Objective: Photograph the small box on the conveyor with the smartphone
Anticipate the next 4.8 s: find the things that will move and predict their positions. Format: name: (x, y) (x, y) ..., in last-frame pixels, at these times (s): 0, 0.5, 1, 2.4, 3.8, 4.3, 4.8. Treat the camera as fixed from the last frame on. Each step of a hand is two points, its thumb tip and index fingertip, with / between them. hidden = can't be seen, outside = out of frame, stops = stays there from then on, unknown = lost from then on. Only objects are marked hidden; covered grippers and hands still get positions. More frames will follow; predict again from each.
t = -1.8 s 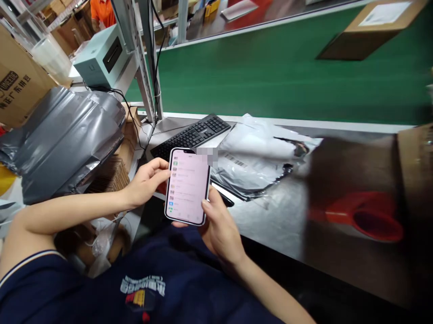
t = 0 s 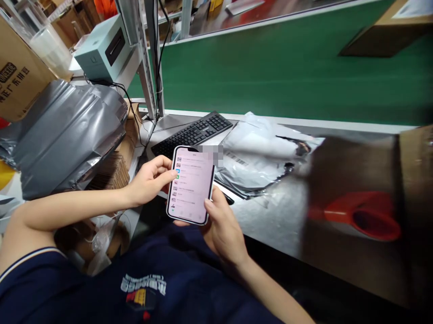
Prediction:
smartphone: (191, 185) (191, 186) (191, 186) (189, 183) (188, 181) (190, 176) (196, 178)
left hand: (181, 172)/(172, 172) (180, 169)/(172, 172) (182, 168)/(171, 173) (178, 166)/(170, 170) (177, 167)/(169, 167) (183, 186)/(173, 158) (183, 199)/(180, 159)
right hand: (200, 195)/(190, 184) (200, 198)/(190, 186) (198, 197)/(190, 185) (189, 196)/(191, 178) (195, 207)/(189, 178) (193, 205)/(197, 172) (195, 195)/(194, 174)

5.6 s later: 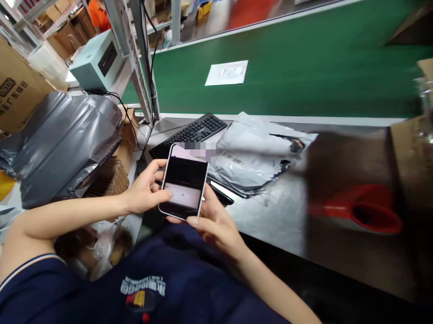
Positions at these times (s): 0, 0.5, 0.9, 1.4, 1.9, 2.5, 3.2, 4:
right hand: (186, 215)/(185, 179) (185, 213)/(185, 178) (185, 202)/(190, 181) (180, 200)/(184, 180) (183, 199)/(187, 172) (178, 192)/(186, 176) (182, 198)/(185, 173) (184, 198)/(184, 173)

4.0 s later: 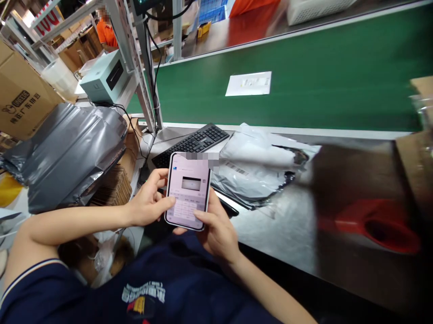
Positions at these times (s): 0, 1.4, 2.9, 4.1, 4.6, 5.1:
left hand: (180, 199)/(172, 175) (180, 204)/(172, 176) (182, 209)/(173, 176) (183, 213)/(175, 178) stops
right hand: (188, 208)/(187, 183) (187, 206)/(187, 183) (184, 209)/(190, 185) (183, 200)/(193, 185) (185, 203)/(190, 185) (180, 202)/(189, 185)

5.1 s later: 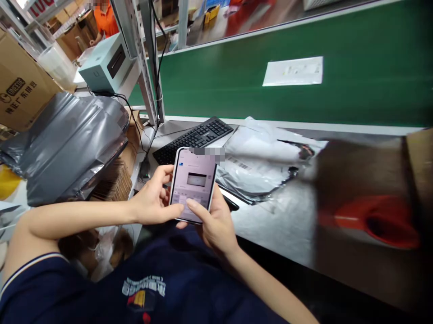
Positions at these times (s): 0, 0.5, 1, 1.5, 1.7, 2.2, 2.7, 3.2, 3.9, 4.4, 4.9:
left hand: (188, 209)/(179, 172) (186, 208)/(179, 172) (182, 204)/(178, 171) (182, 200)/(176, 171) (186, 196)/(175, 170) (182, 200)/(175, 171) (183, 196)/(176, 173) (186, 204)/(176, 172) (186, 206)/(177, 172) stops
right hand: (183, 196)/(192, 179) (183, 200)/(194, 179) (185, 204)/(194, 180) (185, 206)/(192, 181) (186, 207)/(190, 184) (185, 197)/(193, 179) (192, 203)/(193, 182) (186, 207)/(192, 184) (181, 204)/(194, 184) (188, 204)/(194, 183) (189, 199)/(192, 181)

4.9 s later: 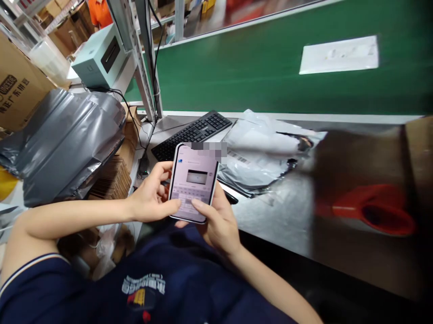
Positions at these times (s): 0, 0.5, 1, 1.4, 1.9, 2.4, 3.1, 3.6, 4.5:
left hand: (185, 204)/(178, 168) (182, 200)/(179, 169) (186, 204)/(178, 168) (185, 202)/(176, 166) (182, 200)/(175, 166) (182, 191)/(176, 167) (186, 205)/(177, 167) (187, 205)/(176, 167) (184, 199)/(176, 163)

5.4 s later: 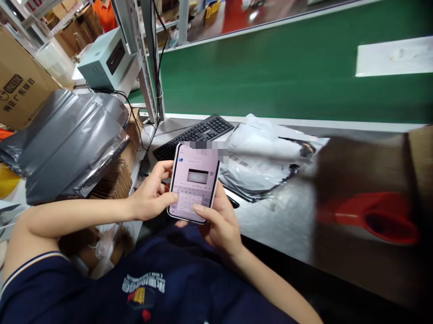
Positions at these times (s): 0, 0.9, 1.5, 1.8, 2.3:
left hand: (181, 195)/(179, 168) (182, 202)/(178, 169) (185, 200)/(180, 168) (184, 204)/(178, 169) (189, 204)/(179, 168)

